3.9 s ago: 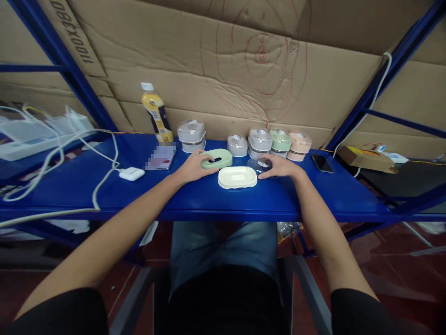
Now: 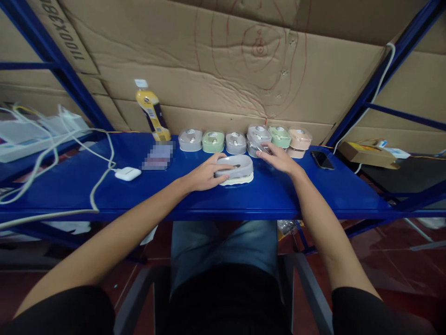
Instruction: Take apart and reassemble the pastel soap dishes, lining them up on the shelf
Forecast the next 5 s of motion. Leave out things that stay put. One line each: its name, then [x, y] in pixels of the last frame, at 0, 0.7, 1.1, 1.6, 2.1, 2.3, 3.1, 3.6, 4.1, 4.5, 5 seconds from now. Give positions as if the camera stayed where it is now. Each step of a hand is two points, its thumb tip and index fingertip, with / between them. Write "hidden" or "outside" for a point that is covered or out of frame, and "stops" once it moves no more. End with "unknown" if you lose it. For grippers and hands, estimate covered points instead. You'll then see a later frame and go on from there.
gray soap dish: [236, 167] [218, 157] [231, 163] [236, 169] [235, 171] [234, 170] [235, 129] [237, 132] stops
gray soap dish: [190, 140] [190, 140] [190, 140] [190, 140] [190, 140] [190, 140] [190, 140] [190, 140] [194, 136] [217, 143] [234, 170]
clear soap dish lid: [262, 149] [258, 162] [263, 149] [239, 164] [237, 167] [237, 167] hidden hidden hidden hidden hidden
clear soap dish lid: hidden hidden hidden hidden hidden hidden hidden hidden hidden [219, 142] [237, 166]
left hand: [229, 176]/[234, 169] [220, 167]/[217, 155] [230, 173]/[227, 153] [238, 185]/[232, 152] [238, 187]/[230, 151] [238, 187]/[230, 150] [242, 134]/[221, 123] [229, 128]/[219, 122] [205, 143]/[184, 134] [215, 160]/[210, 134] [234, 187]/[236, 154]
right hand: [254, 153]/[257, 147] [255, 175]/[253, 157] [254, 160]/[257, 144] [236, 180]/[228, 156] [234, 182]/[224, 160] [233, 182]/[224, 160] [270, 132]/[260, 132] [270, 133]/[259, 135] [267, 135]/[258, 143] [240, 163]/[243, 140] [232, 184]/[230, 155]

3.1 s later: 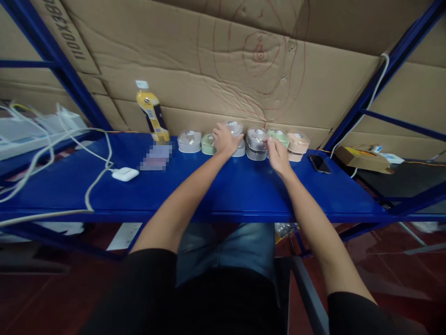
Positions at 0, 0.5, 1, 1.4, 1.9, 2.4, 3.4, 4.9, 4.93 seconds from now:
gray soap dish: [190, 141] [190, 141] [194, 138] [218, 147] [234, 172] [237, 169] [216, 156] [236, 173] [236, 173]
clear soap dish lid: hidden hidden hidden [218, 144] [236, 169] [260, 156] [258, 163] [238, 169] [238, 169]
left hand: [242, 137]/[221, 125] [229, 130]/[219, 124] [204, 144]/[184, 135] [214, 162]/[210, 136] [232, 189]/[235, 156] [230, 180]/[236, 173] [219, 166]/[212, 150] [240, 190]/[236, 159] [240, 189]/[236, 160]
right hand: [269, 136]/[259, 135] [269, 136]/[258, 138] [266, 138]/[257, 146] [239, 165]/[242, 143] [231, 186]/[229, 157] [253, 161]/[256, 155] [255, 176]/[254, 156] [232, 185]/[226, 162] [231, 183]/[226, 162]

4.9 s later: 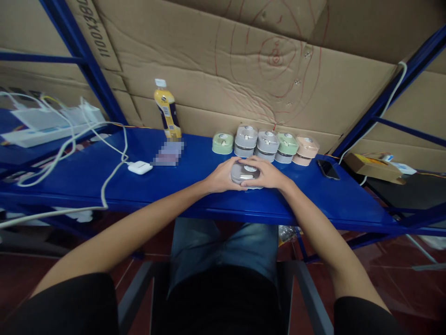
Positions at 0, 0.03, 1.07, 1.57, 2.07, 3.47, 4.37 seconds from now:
green soap dish: [222, 143] [222, 143] [222, 143] [214, 147] [203, 145] stops
gray soap dish: [246, 136] [246, 136] [246, 136] [232, 134] [222, 131] stops
gray soap dish: [245, 173] [245, 173] [227, 133] [212, 131] [201, 129] stops
gray soap dish: [244, 152] [244, 152] [244, 152] [232, 150] [222, 148] stops
gray soap dish: [268, 141] [268, 141] [268, 141] [254, 140] [243, 137] stops
gray soap dish: [266, 156] [266, 156] [266, 156] [253, 155] [243, 153] stops
green soap dish: [288, 143] [288, 143] [288, 143] [275, 142] [265, 140] stops
gray soap dish: [284, 158] [284, 158] [284, 158] [272, 157] [262, 156] stops
pink soap dish: [307, 147] [307, 147] hidden hidden hidden [241, 172] [238, 171]
pink soap dish: [302, 160] [302, 160] hidden hidden hidden [283, 152] [283, 152]
clear soap dish lid: hidden hidden hidden hidden hidden [243, 169] [266, 159]
left hand: [248, 190]/[245, 159] [247, 190]/[245, 161] [224, 127]/[216, 125] [212, 128]/[203, 127] [202, 128]/[188, 124] [239, 186]/[239, 155] [235, 179]/[240, 170]

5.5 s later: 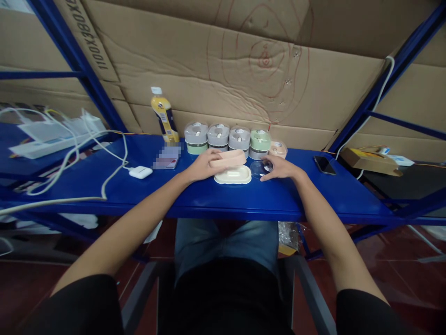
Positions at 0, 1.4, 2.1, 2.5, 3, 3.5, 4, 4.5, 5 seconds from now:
pink soap dish: [230, 159] [230, 172] [236, 174] [264, 176] [292, 152] stops
pink soap dish: [278, 149] [278, 149] [278, 149] [278, 149] [278, 149] [273, 152] [269, 169] [238, 171] [237, 165]
clear soap dish lid: [261, 167] [247, 163] [243, 170] [271, 172] hidden hidden hidden hidden hidden
clear soap dish lid: hidden hidden hidden hidden hidden hidden [271, 165] [243, 166] [263, 155]
white soap dish base: [233, 176] [233, 176] [244, 186] hidden hidden hidden hidden hidden hidden
left hand: [227, 171]/[223, 166] [235, 183]/[231, 157] [243, 189]/[238, 157] [240, 182]/[239, 160] [239, 180]/[238, 163] [239, 180]/[238, 165] [242, 187]/[239, 160] [241, 186]/[237, 156] [236, 172]/[236, 168]
right hand: [260, 181]/[256, 160] [243, 176]/[241, 154] [234, 183]/[233, 161] [266, 183]/[268, 164] [293, 148]/[304, 150] [271, 157]/[274, 148] [262, 174]/[272, 160] [242, 179]/[240, 157] [257, 163]/[259, 152]

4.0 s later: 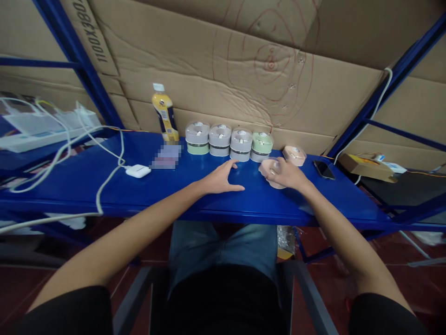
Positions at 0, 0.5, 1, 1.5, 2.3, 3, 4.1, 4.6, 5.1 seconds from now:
pink soap dish: [272, 172] [243, 174] [242, 167] [228, 161] [246, 174] [246, 176] [281, 167] [277, 154] [280, 154]
clear soap dish lid: [272, 168] [245, 168] [264, 158] [263, 167] [247, 170] [247, 170] [281, 164] hidden hidden
left hand: [243, 189]/[240, 162] [243, 189]/[239, 158] [237, 174]/[237, 170] [227, 166]/[222, 166] [245, 189]/[238, 153] [245, 191]/[236, 155] [237, 183]/[236, 165] [238, 183]/[236, 167] [237, 183]/[236, 168]
right hand: [263, 176]/[273, 162] [244, 182]/[241, 159] [259, 166]/[260, 155] [261, 179]/[258, 161] [244, 185]/[237, 161] [246, 185]/[239, 161] [276, 168]/[289, 157] [279, 157]/[283, 153] [254, 144]/[269, 137]

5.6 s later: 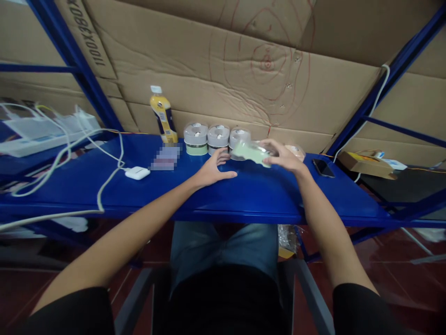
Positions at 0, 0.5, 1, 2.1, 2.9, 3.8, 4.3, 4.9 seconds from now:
green soap dish: [252, 153] [236, 174] [239, 169] [236, 167] [240, 174] [243, 174] [296, 142] [298, 146]
clear soap dish lid: [253, 149] [237, 170] [263, 156] [268, 152] [241, 170] [243, 170] hidden hidden
left hand: [236, 176]/[231, 149] [235, 189]/[233, 159] [235, 181]/[236, 173] [233, 178]/[231, 168] [239, 191]/[235, 158] [238, 188]/[233, 158] [237, 180]/[232, 158] [237, 180]/[232, 160]
right hand: [260, 160]/[257, 144] [234, 188]/[231, 161] [257, 165]/[259, 153] [259, 165]/[260, 147] [237, 188]/[229, 163] [248, 187]/[240, 161] [290, 144]/[306, 138] [262, 148]/[269, 136]

